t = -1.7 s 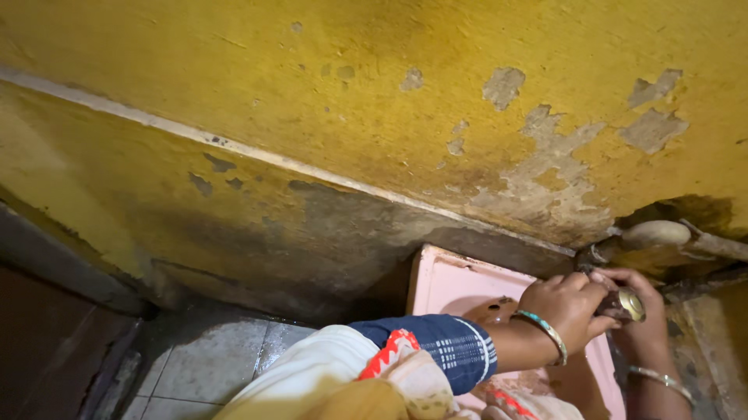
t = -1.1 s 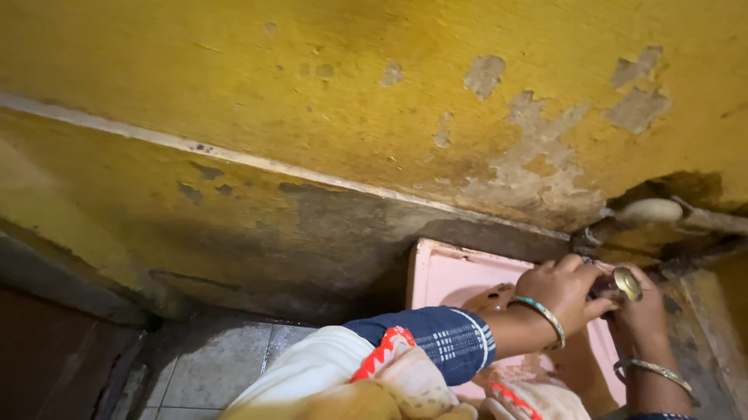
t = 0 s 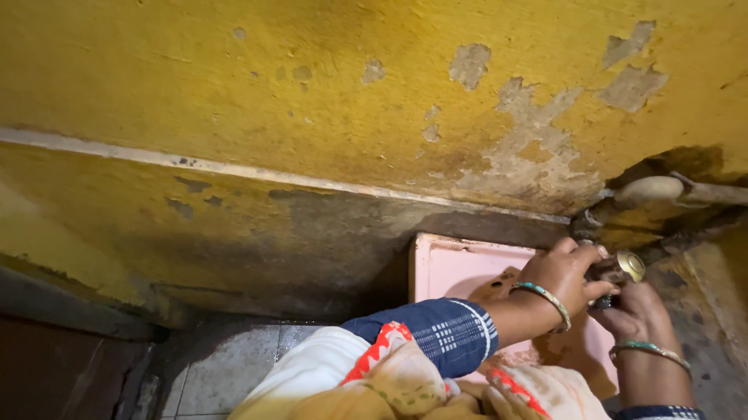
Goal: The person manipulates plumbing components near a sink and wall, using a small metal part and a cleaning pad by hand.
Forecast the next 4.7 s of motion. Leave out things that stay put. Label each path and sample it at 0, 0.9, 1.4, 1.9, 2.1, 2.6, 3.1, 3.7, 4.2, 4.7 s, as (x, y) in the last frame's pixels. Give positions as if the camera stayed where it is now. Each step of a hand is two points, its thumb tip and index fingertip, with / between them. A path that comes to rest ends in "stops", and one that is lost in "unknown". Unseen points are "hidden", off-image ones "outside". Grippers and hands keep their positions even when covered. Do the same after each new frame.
steel wool scrubbing pad: (601, 302) (601, 305) (616, 296) (609, 215) (586, 241) (566, 275) hidden hidden hidden hidden
left hand: (613, 291)/(601, 257) (612, 294)/(577, 272) (598, 283)/(567, 258) (595, 236)/(578, 209) (573, 222)/(573, 209) (549, 242)/(541, 259) (579, 237)/(577, 265) (577, 229)/(587, 275) (591, 239)/(586, 278) (587, 241)/(582, 278)
right hand: (613, 256)/(599, 253) (608, 262)/(596, 259) (619, 268)/(610, 265) (643, 230)/(645, 218) (584, 218)/(583, 215) (624, 244)/(621, 245) (628, 244)/(628, 246) (627, 246)/(625, 252) (631, 245)/(629, 253) (628, 243)/(625, 246)

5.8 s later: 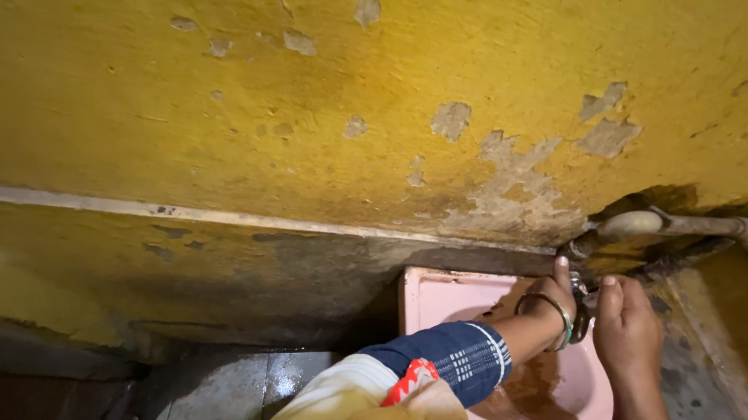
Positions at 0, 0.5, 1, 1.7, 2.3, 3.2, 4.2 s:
steel wool scrubbing pad: hidden hidden (565, 305) (561, 337) (653, 363) (608, 345) hidden
left hand: (564, 259)/(567, 299) (562, 264)/(566, 321) (555, 264)/(555, 298) (536, 286)/(558, 325) (619, 304)/(578, 327) (633, 317)/(585, 336) (644, 334)/(570, 313)
right hand: (609, 282)/(608, 283) (606, 281)/(604, 281) (612, 283)/(608, 283) (551, 341)/(556, 308) (663, 386)/(692, 387) (604, 353)/(608, 336) (603, 340)/(601, 330)

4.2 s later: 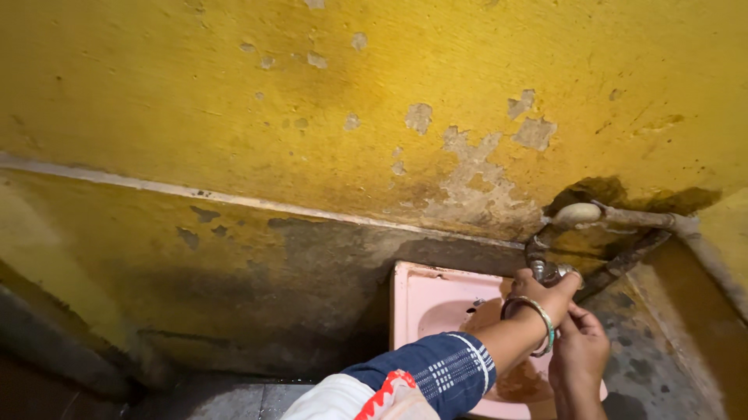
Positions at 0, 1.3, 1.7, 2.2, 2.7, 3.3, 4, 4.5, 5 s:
left hand: (579, 280)/(532, 280) (580, 279)/(558, 300) (575, 277)/(550, 296) (575, 274)/(549, 294) (573, 275)/(546, 289) (575, 275)/(544, 292) (572, 272)/(538, 283) (567, 272)/(530, 280) (562, 273)/(525, 278)
right hand: (564, 308)/(563, 302) (565, 312)/(567, 309) (563, 311)/(562, 308) (553, 308)/(558, 306) (552, 316)/(559, 314) (568, 312)/(566, 313) (559, 315)/(562, 315) (550, 316)/(560, 316) (540, 311)/(545, 309)

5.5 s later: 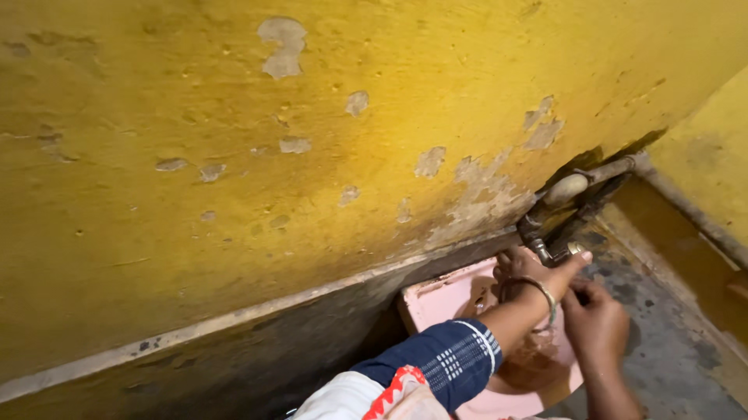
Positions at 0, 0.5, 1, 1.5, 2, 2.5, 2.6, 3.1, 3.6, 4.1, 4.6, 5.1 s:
left hand: (586, 259)/(522, 249) (574, 269)/(567, 239) outside outside outside outside outside outside outside outside outside outside
right hand: (564, 285)/(572, 282) (571, 292)/(566, 289) outside outside outside outside outside outside outside outside outside outside

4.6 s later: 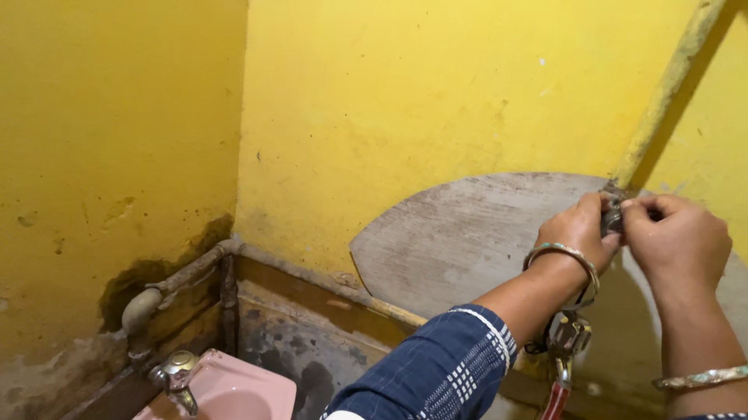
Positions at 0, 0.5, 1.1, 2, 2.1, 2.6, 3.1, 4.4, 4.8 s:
steel wool scrubbing pad: (652, 215) (629, 215) (654, 212) (650, 236) (654, 250) (632, 212) (629, 217) (602, 315) (595, 325)
left hand: (617, 232)/(601, 201) (613, 227)/(603, 199) (616, 232)/(599, 199) (627, 242)/(602, 202) (621, 238)/(608, 202) (602, 234)/(614, 200) (583, 231)/(599, 198) (561, 337)/(552, 305) (564, 338)/(552, 304)
right hand: (628, 200)/(635, 207) (616, 204)/(625, 207) (627, 200)/(635, 202) (650, 214)/(646, 219) (656, 221)/(654, 225) (619, 224)/(624, 216) (612, 237)/(618, 230) (571, 304)/(571, 299) (568, 309)/(572, 306)

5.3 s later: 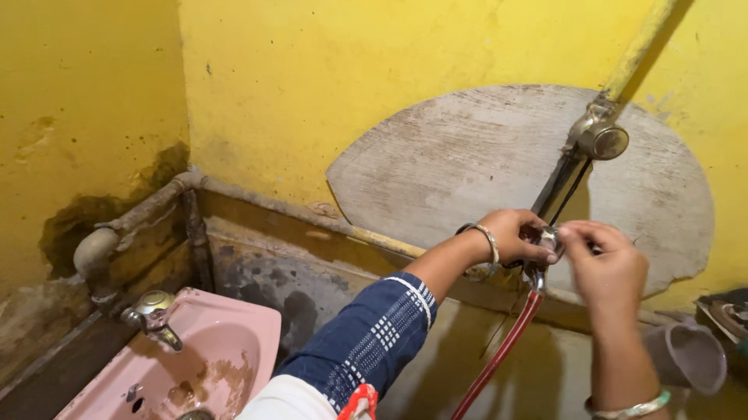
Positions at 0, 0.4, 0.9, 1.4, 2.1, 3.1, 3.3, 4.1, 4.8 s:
steel wool scrubbing pad: (594, 247) (585, 272) (569, 285) (556, 281) (548, 285) (551, 274) (551, 287) stops
left hand: (550, 258)/(541, 230) (552, 284)/(535, 232) (545, 307)/(545, 215) (540, 305)/(559, 220) (539, 312)/(556, 227) (540, 310)/(559, 222) (541, 312)/(560, 222) (538, 312)/(562, 222) (535, 315)/(561, 222)
right hand: (567, 233)/(569, 232) (600, 266)/(605, 266) (555, 279)/(564, 268) (545, 282)/(551, 274) (551, 301)/(550, 288) (548, 296)/(548, 279) (556, 285)/(554, 273) (552, 285)/(551, 275) (558, 287)/(554, 276)

